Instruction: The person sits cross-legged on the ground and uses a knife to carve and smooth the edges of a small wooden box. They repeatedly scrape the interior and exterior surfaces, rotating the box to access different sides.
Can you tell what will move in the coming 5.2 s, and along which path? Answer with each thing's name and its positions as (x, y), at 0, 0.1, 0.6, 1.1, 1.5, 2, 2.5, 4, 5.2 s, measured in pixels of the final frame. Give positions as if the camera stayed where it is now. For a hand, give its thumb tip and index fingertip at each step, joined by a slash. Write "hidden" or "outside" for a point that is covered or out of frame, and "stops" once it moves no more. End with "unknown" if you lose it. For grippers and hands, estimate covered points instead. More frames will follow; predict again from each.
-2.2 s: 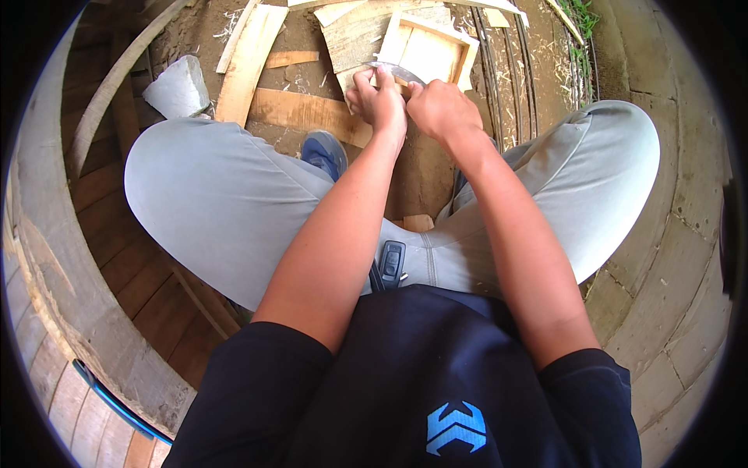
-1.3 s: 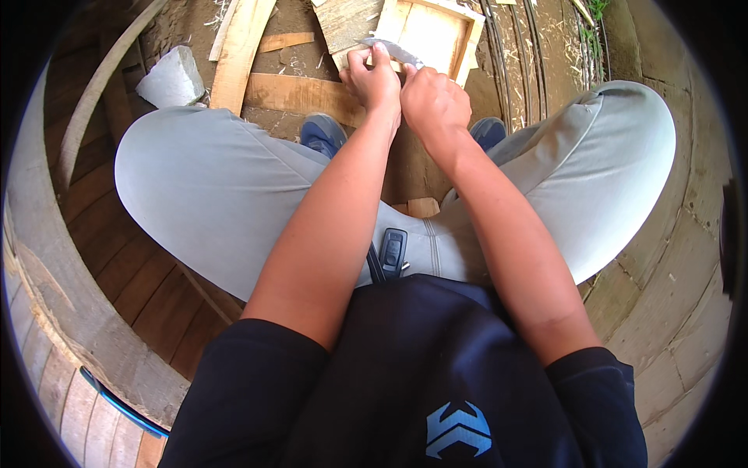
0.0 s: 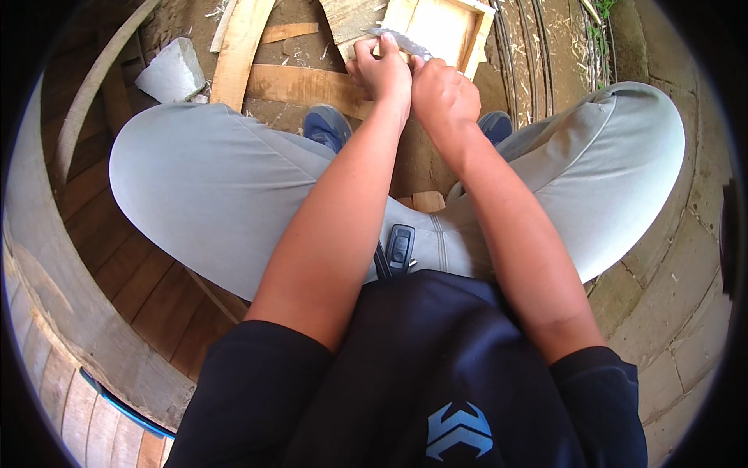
small square wooden box: (436, 30) (439, 29) (428, 32) (416, 42) (419, 45) (387, 39) (375, 38) (379, 38) (382, 29)
knife with curved steel blade: (411, 47) (416, 47) (428, 12) outside outside outside (437, 3) (445, 15) outside
left hand: (385, 36)/(381, 43) (389, 36)/(384, 46) (418, 49)/(394, 66) (384, 49)/(367, 37) (378, 36)/(368, 17) (361, 4)/outside (383, 27)/(315, 59) (423, 25)/(320, 52) (445, 39)/(347, 15)
right hand: (414, 62)/(431, 82) (417, 60)/(435, 79) (442, 23)/(472, 34) (454, 0)/(474, 11) outside outside outside/(483, 13) (458, 20)/(480, 44) outside/(497, 17)

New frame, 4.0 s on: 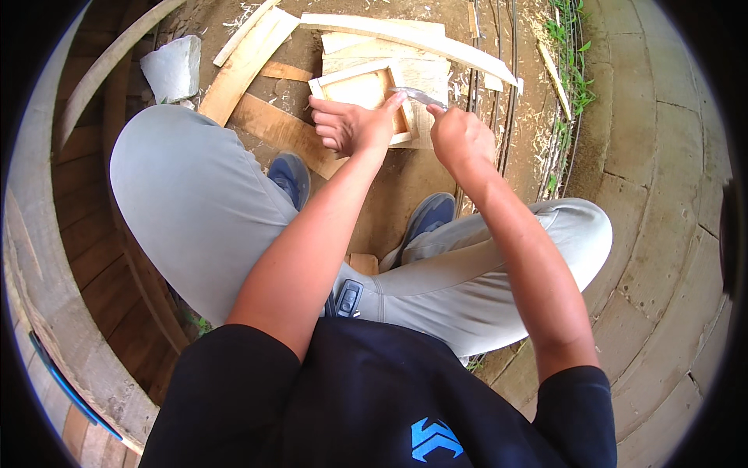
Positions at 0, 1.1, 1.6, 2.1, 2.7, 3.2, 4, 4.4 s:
small square wooden box: (362, 105) (368, 98) (374, 104) stops
knife with curved steel blade: (425, 99) (448, 76) (430, 104) (433, 117) stops
left hand: (404, 102)/(308, 103) (419, 121)/(342, 76) (410, 138)/(366, 77) (418, 114)/(329, 69) (418, 115)/(332, 72) (417, 117)/(332, 72) (415, 126)/(333, 71) (416, 127)/(332, 71)
right hand: (435, 107)/(448, 131) (462, 88)/(472, 108) (443, 113)/(455, 128) (443, 126)/(451, 144) (443, 124)/(455, 144) (443, 129)/(448, 147) (440, 134)/(443, 150) (439, 131)/(440, 149)

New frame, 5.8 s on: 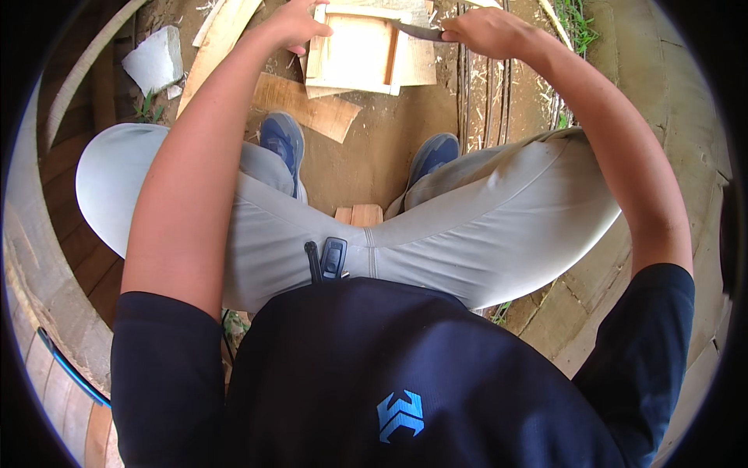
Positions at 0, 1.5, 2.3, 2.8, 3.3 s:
knife with curved steel blade: (429, 34) outside outside hidden hidden
left hand: (323, 36)/(323, 19) (350, 8)/(330, 16) outside/(522, 428) unknown
right hand: (445, 34)/(460, 32) (441, 1)/(450, 6) outside outside outside

